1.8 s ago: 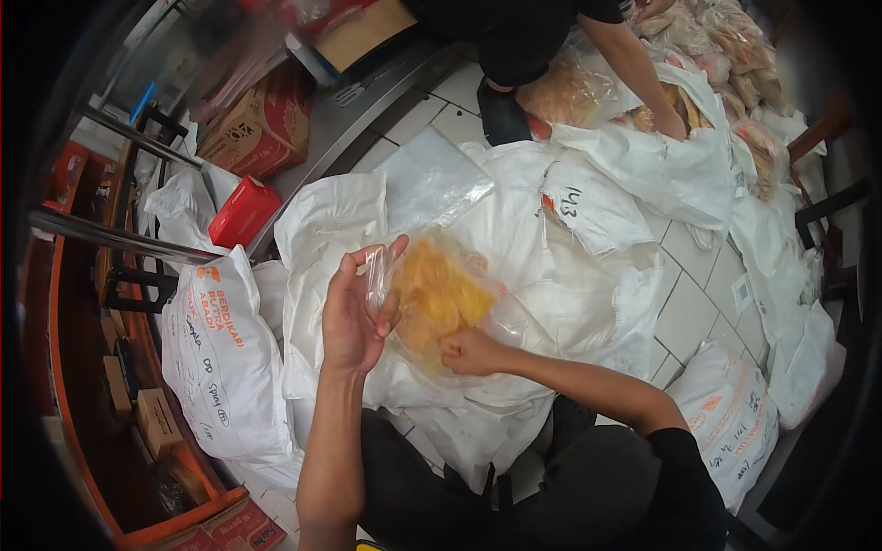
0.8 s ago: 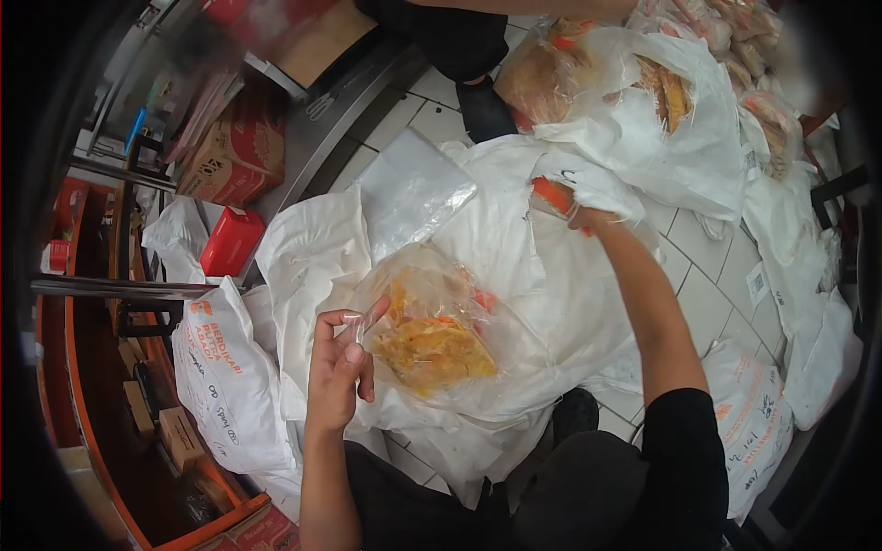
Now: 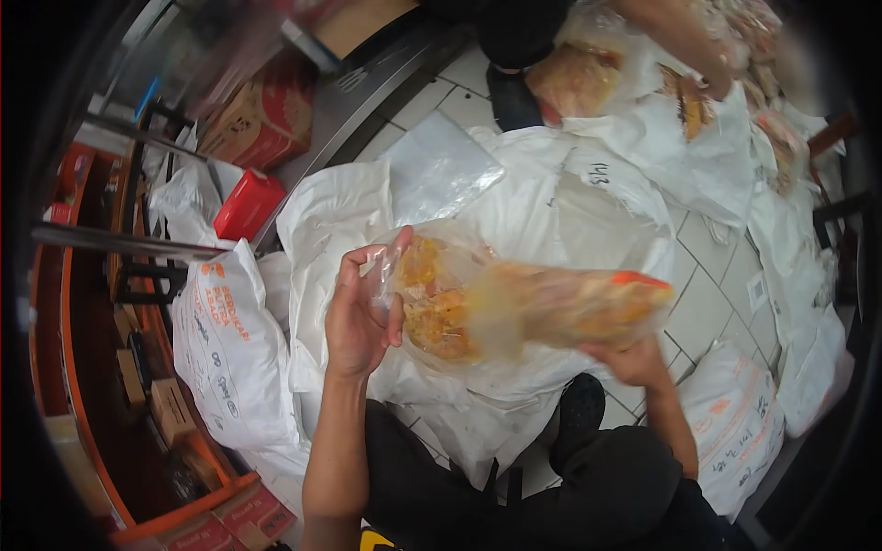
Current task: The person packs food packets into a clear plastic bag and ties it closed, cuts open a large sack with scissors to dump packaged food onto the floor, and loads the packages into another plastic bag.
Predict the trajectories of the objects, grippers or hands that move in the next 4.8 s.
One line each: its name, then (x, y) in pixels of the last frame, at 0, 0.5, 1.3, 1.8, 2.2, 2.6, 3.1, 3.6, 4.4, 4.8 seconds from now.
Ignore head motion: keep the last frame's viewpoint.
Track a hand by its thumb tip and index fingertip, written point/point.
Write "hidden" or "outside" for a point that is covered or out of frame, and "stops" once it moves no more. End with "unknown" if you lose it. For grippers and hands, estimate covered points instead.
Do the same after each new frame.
clear plastic bag of food packets: (444, 296) (443, 308) (532, 463) (570, 399) (558, 394) (557, 395) (553, 380) (545, 395) (536, 361) (537, 358)
yellow food packet with orange edge: (572, 306) (474, 325) hidden hidden hidden hidden hidden hidden hidden hidden
left hand: (345, 265)/(388, 250) (347, 287)/(342, 278) (555, 323)/(572, 281) (527, 333)/(510, 306) (524, 353)/(522, 336) (512, 354)/(505, 347) (521, 370)/(524, 379) (523, 403)/(498, 391) (488, 372)/(493, 370) (506, 413)/(510, 402)
right hand: (584, 346)/(587, 299) (534, 375)/(537, 353) (471, 414)/(478, 403) (538, 335)/(531, 340) (534, 320)/(532, 329) (539, 365)/(528, 337) (524, 400)/(517, 389) (554, 387)/(562, 380) (563, 435)/(565, 430) (519, 358)/(517, 357)

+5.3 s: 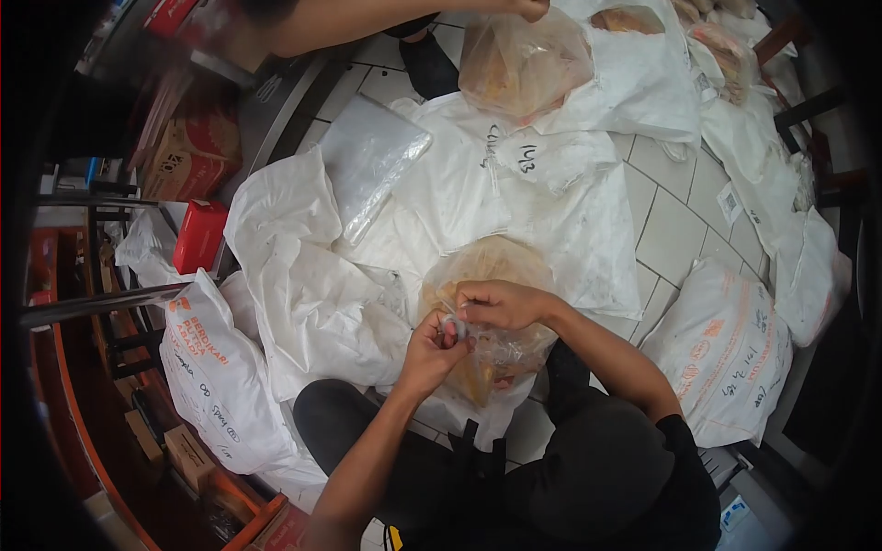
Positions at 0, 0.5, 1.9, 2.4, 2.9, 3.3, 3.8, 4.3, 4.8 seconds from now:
clear plastic bag of food packets: (488, 314) (491, 314) (488, 314) (486, 310) (523, 316) (730, 122) outside stops
white woven sack marked 143: (521, 204) (521, 204) (521, 204) (521, 204) (521, 204) (521, 204) (521, 204) (500, 246) (581, 273)
left hand: (472, 340)/(457, 332) (476, 328)/(468, 317) (446, 341)/(429, 340) (425, 336)/(403, 338) (575, 384)/(563, 330) (463, 332)/(399, 271) (392, 306)/(348, 273) (423, 304)/(380, 268) (491, 277)/(479, 245)
right hand: (464, 320)/(469, 320) (464, 288)/(472, 283) (493, 340)/(498, 334) (496, 340)/(494, 324) (548, 319)/(547, 313) unknown

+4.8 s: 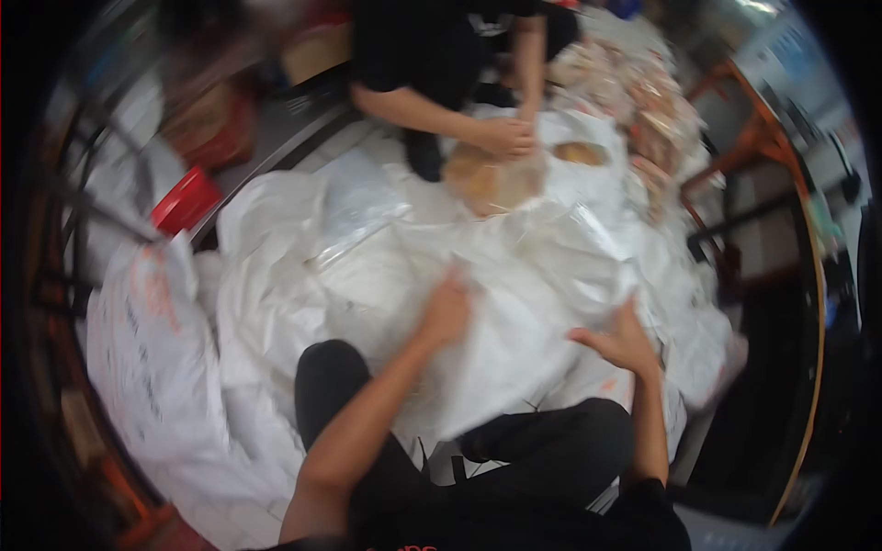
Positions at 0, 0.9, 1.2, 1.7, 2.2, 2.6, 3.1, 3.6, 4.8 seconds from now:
white woven sack marked 143: (510, 324) (372, 242) (323, 212) stops

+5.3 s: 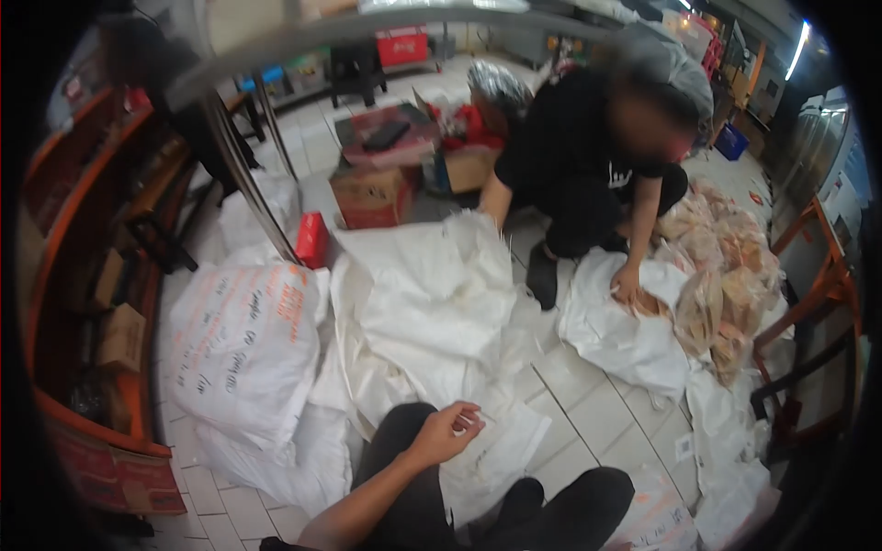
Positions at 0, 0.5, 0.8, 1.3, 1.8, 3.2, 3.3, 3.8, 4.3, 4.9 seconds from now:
white woven sack marked 143: (425, 303) (425, 303) (425, 303) (446, 366) (432, 365) (445, 374) (451, 377) (492, 379) stops
grey-handled scissors: hidden hidden hidden hidden (432, 208) (664, 508) (643, 541) outside outside outside

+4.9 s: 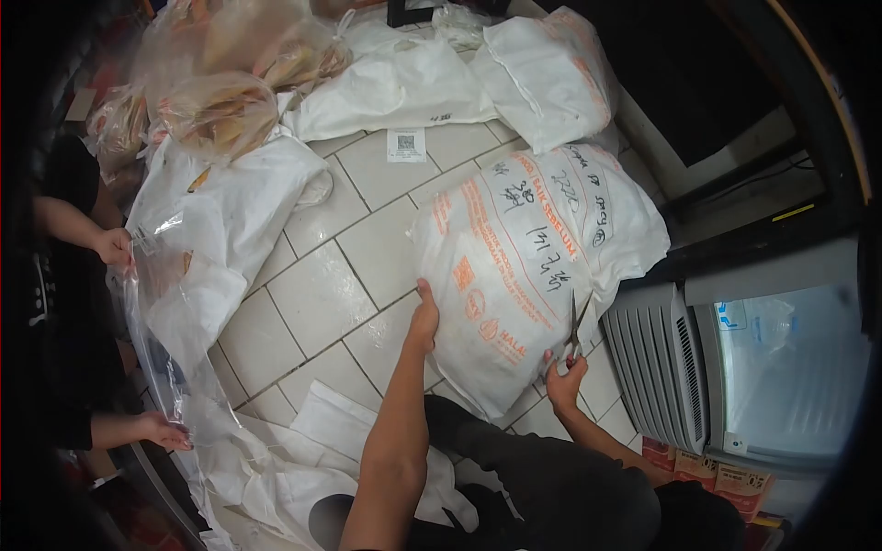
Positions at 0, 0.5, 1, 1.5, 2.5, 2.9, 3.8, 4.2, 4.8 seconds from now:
full white sack with orange print: (531, 269) (522, 276) (478, 260) (435, 219) (452, 233) (452, 229) (451, 222) (452, 221) (439, 218)
grey-handled scissors: (573, 339) (579, 339) (552, 296) (534, 192) (548, 378) (532, 369) (489, 320) (482, 303) (425, 202)
left hand: (421, 279)/(439, 297) (430, 343)/(447, 344) (438, 403)/(452, 417) (478, 349)/(477, 363) (493, 347)/(497, 364) (493, 347)/(494, 366) (465, 303)/(463, 298) (461, 313)/(462, 309) (449, 311)/(447, 310)
right hand: (544, 356)/(570, 355) (558, 355)/(576, 350) (532, 320)/(558, 306) (530, 223)/(544, 209) (543, 394)/(540, 400) (525, 384)/(522, 386) (486, 347)/(491, 355) (480, 326)/(485, 342) (415, 212)/(424, 241)

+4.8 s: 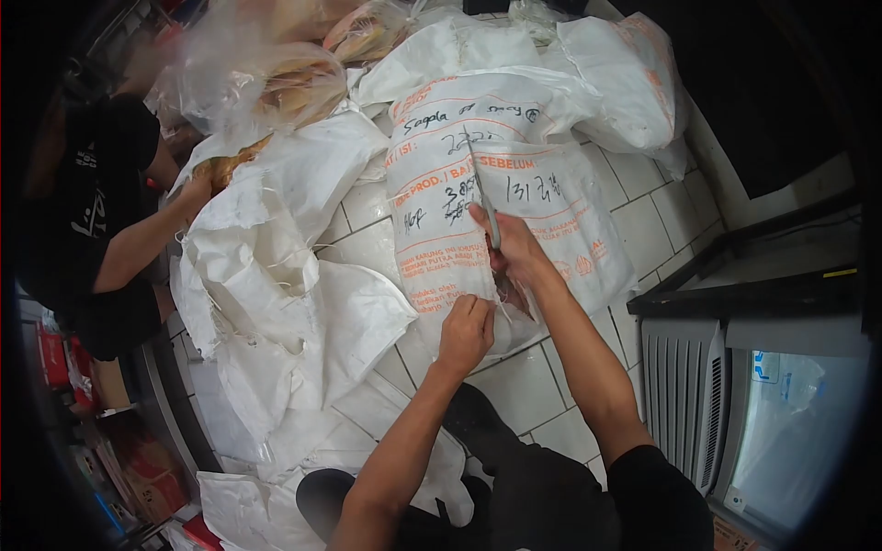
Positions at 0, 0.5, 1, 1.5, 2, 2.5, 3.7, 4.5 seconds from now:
full white sack with orange print: (496, 214) (497, 214) (495, 208) (497, 206) (500, 208) (494, 208) (480, 203) (480, 203)
grey-handled scissors: (484, 196) (478, 177) (457, 152) (457, 150) (460, 139) (466, 122) (459, 87) (500, 206)
left hand: (491, 307)/(490, 306) (460, 169)/(445, 159) (441, 153)/(435, 153) (424, 145)/(421, 150) (429, 145)/(424, 147) (425, 148)/(421, 151) (433, 204)/(428, 213) (370, 396)/(363, 392)
right hand: (473, 204)/(478, 234) (481, 188)/(482, 225) (453, 159)/(459, 201) (455, 154)/(444, 189) (463, 130)/(448, 175) (445, 118)/(446, 151) (445, 74)/(449, 102) (508, 227)/(529, 217)

